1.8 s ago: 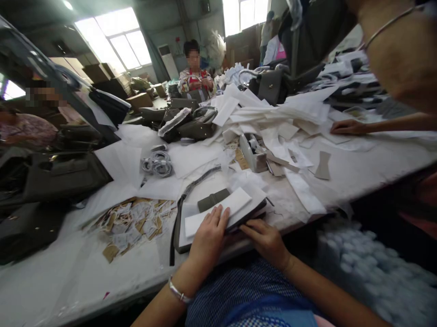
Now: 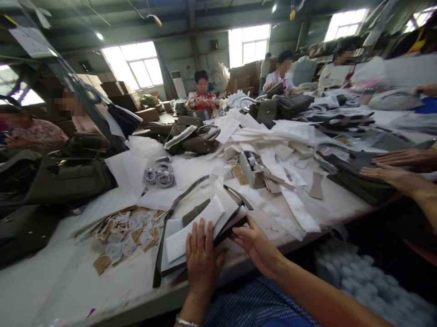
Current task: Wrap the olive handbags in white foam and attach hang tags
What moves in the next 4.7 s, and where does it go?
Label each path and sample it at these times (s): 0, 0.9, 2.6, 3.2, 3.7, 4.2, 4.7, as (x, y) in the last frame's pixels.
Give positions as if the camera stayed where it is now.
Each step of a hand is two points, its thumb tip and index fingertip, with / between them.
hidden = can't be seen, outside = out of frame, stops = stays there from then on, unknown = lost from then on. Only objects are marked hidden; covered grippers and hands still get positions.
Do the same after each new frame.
olive handbag with white foam padding: (199, 225) (197, 218) (197, 217) (217, 223) (223, 224) stops
thin translucent white wrapping strip: hidden (264, 225) (237, 199) (250, 198) (231, 192) (229, 188) (224, 184)
left hand: (218, 242)/(211, 223) (199, 235)/(189, 217) (202, 235)/(201, 216) (228, 235)/(234, 220) (241, 236)/(242, 223) stops
right hand: (235, 230)/(233, 211) (267, 231)/(270, 238) (234, 220)/(229, 217) (263, 193)/(261, 189) (220, 193)/(221, 189) (219, 189)/(220, 187) (219, 187)/(219, 178)

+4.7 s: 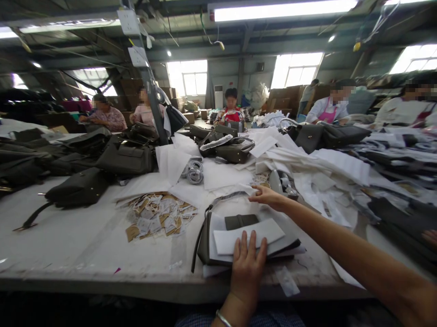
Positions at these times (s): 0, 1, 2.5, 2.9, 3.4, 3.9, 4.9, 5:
olive handbag with white foam padding: (246, 233) (236, 224) (239, 224) stops
thin translucent white wrapping strip: (253, 196) (275, 234) (269, 233) (266, 227) (268, 227) (271, 230) stops
left hand: (263, 254)/(266, 240) (245, 241)/(257, 230) (268, 245)/(271, 230) stops
right hand: (247, 198)/(247, 188) (280, 230)/(264, 226) (255, 216)/(250, 213) (255, 217)/(258, 218) (295, 289)/(283, 267) (284, 275)/(276, 259) (287, 270)/(275, 265) (289, 272)/(277, 268)

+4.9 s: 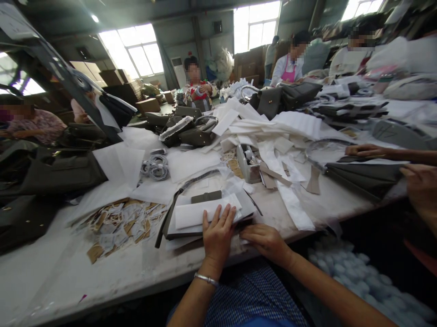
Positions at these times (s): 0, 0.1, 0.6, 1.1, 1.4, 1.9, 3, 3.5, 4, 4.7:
thin translucent white wrapping strip: (236, 207) (237, 207) (246, 241) (239, 215) (239, 215) (240, 217) (239, 211) stops
piece of clear tape: hidden hidden hidden hidden hidden hidden hidden (255, 172) (262, 176) (243, 209)
left hand: (236, 223)/(236, 207) (236, 222)/(236, 207) (235, 224)/(237, 209) (237, 227)/(239, 218) (235, 227)/(237, 219) (232, 226)/(239, 216) stops
right hand: (250, 238)/(240, 238) (252, 240)/(241, 240) (263, 267)/(249, 268) (238, 212)/(235, 214) (234, 205)/(233, 208) (234, 207)/(235, 208) unknown

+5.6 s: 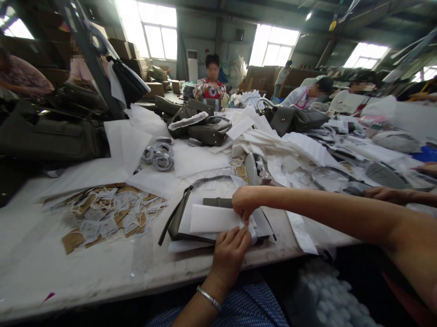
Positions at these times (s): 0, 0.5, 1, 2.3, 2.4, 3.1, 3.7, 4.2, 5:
olive handbag with white foam padding: (218, 218) (219, 217) (220, 217) (220, 218) (220, 219) (224, 210) (218, 208) (216, 210) (219, 219)
thin translucent white wrapping strip: (250, 225) (247, 220) (246, 216) (249, 226) (247, 222) (252, 207) (242, 200) (239, 200) (247, 213)
left hand: (248, 241)/(251, 233) (247, 239)/(251, 231) (248, 240)/(251, 231) (244, 240)/(252, 232) (243, 242)/(252, 233) (204, 239)/(215, 222) (198, 242)/(208, 224) (196, 248)/(204, 231) (189, 252)/(210, 239)
right hand: (247, 224)/(247, 217) (239, 204)/(239, 198) (245, 220)/(232, 197) (245, 222)/(239, 212) (249, 235)/(241, 218) (249, 243)/(246, 234) (224, 255)/(219, 226) (230, 263)/(221, 246) (243, 175)/(247, 179)

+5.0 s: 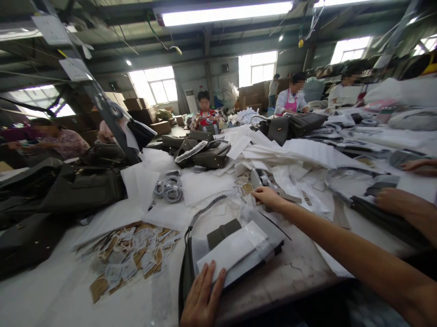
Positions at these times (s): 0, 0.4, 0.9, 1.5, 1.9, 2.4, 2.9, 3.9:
olive handbag with white foam padding: (231, 247) (230, 246) (205, 233) (206, 228) (205, 227) (207, 227) (209, 229) (239, 254)
thin translucent white wrapping strip: (258, 236) (256, 235) (217, 216) (217, 208) (214, 208) (218, 209) (222, 210) (267, 235)
thin translucent white wrapping strip: (251, 193) (243, 172) (275, 252) (269, 278) (261, 270) (257, 268) (258, 295) (242, 316)
left hand: (206, 290)/(224, 272) (206, 289)/(223, 272) (194, 279)/(180, 260) (197, 273)/(182, 254) (195, 272)/(179, 253) (197, 273)/(182, 253) (198, 275)/(185, 255) (223, 294)/(234, 278)
right hand: (249, 195)/(253, 198) (250, 168)/(251, 169) (280, 250)/(274, 231) (251, 234)/(254, 217) (245, 237)/(241, 226) (248, 246)/(243, 219) (237, 271)/(237, 242) (224, 236)/(221, 234)

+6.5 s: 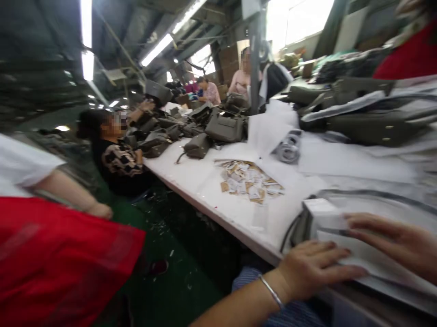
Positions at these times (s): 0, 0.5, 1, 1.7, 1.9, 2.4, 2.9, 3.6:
olive handbag with white foam padding: (362, 250) (382, 265) (387, 267) (378, 260) (384, 263) (375, 261) (367, 259) outside
thin translucent white wrapping strip: (326, 218) (350, 271) (345, 269) (360, 267) (365, 274) (352, 267) (341, 262) (366, 284)
left hand: (343, 277)/(366, 274) (348, 280)/(364, 273) (347, 279)/(367, 271) (341, 274)/(362, 272) (342, 274)/(358, 269) unknown
right hand: (356, 243)/(344, 233) (351, 241)/(334, 228) (344, 255)/(336, 250) (356, 245)/(345, 245) (362, 249)/(340, 236) unknown

